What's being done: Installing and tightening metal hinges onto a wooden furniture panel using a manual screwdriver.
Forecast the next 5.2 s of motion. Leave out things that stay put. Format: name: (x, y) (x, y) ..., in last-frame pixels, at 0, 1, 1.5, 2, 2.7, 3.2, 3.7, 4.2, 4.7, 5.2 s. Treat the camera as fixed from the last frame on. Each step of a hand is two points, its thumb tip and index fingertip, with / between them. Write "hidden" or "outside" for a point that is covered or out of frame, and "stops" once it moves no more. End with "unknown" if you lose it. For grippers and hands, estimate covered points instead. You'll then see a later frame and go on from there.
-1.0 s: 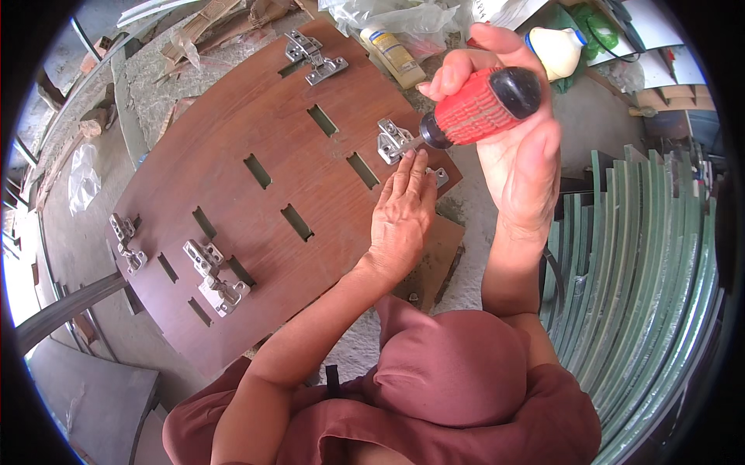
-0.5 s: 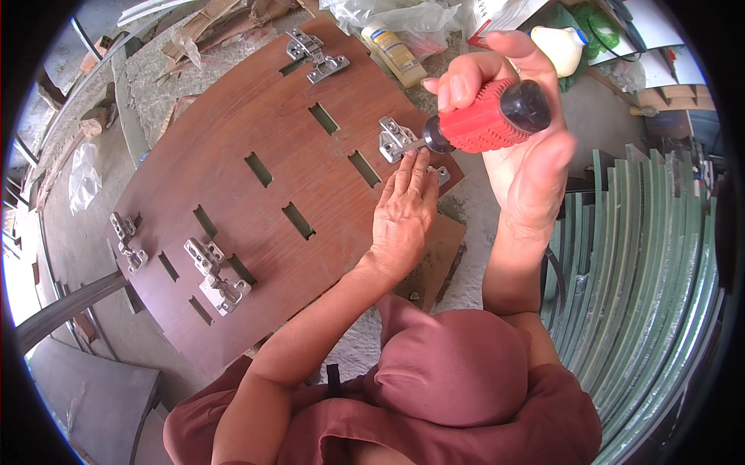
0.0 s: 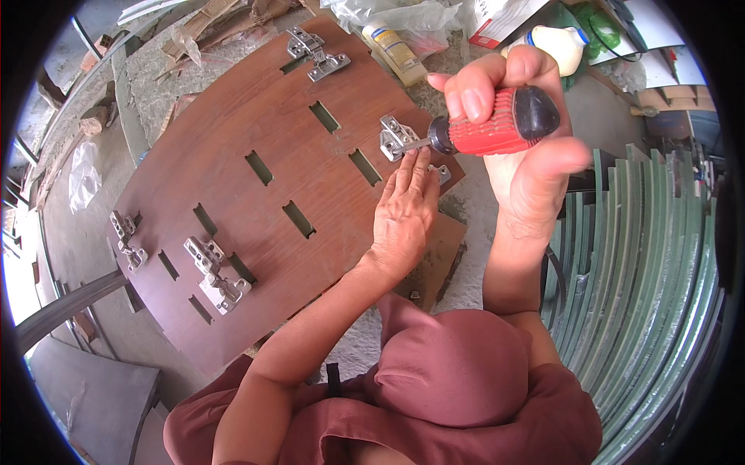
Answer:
red and black screwdriver: (483, 126) (472, 122) (478, 111) (467, 91) (502, 71) outside (321, 2) outside outside outside
right hand: (588, 166)/(480, 67) (563, 145)/(470, 58) (503, 133)/(496, 55) (519, 109)/(461, 26) (534, 45)/(511, 6) outside outside outside outside outside

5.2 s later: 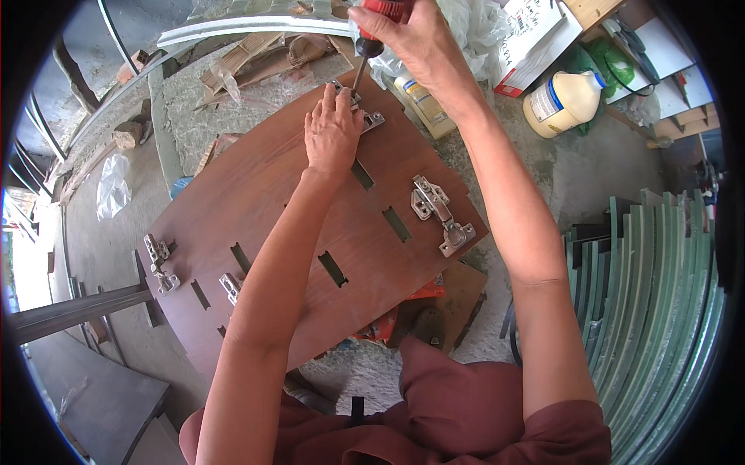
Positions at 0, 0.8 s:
right hand: (355, 11)/outside (369, 1)/outside

